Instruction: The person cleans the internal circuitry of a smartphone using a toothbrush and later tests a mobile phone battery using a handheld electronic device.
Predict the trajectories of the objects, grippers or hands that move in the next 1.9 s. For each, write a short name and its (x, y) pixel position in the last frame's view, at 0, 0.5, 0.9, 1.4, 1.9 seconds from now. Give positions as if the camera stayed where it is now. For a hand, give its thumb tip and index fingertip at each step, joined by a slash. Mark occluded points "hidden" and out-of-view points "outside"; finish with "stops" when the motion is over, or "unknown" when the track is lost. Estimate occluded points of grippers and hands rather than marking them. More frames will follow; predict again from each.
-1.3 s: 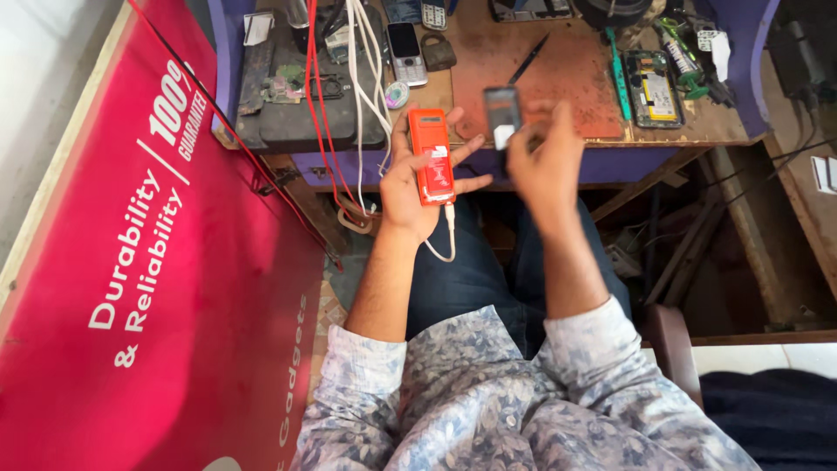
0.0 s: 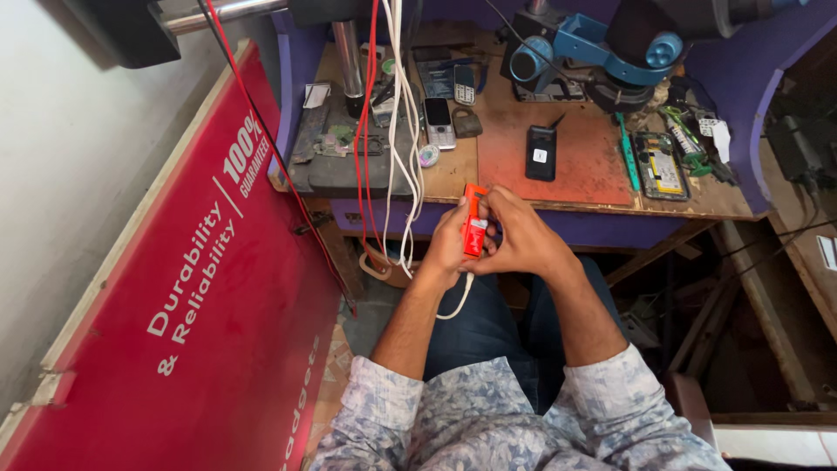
orange mobile phone: (475, 220) (471, 222) (475, 216) (484, 202) (498, 197)
red phone battery: (476, 237) (471, 237) (553, 183) (590, 169) (593, 155)
white charging cable: (447, 315) (453, 318) (465, 306) (520, 265) (539, 250)
left hand: (462, 195)/(486, 213) (454, 195)/(490, 208) (456, 189)/(497, 195) (461, 204)/(486, 175) (474, 201)/(494, 170)
right hand: (466, 268)/(487, 217) (482, 224)/(487, 216) (568, 172)/(569, 173) (596, 155)/(602, 152) (583, 178)/(586, 164)

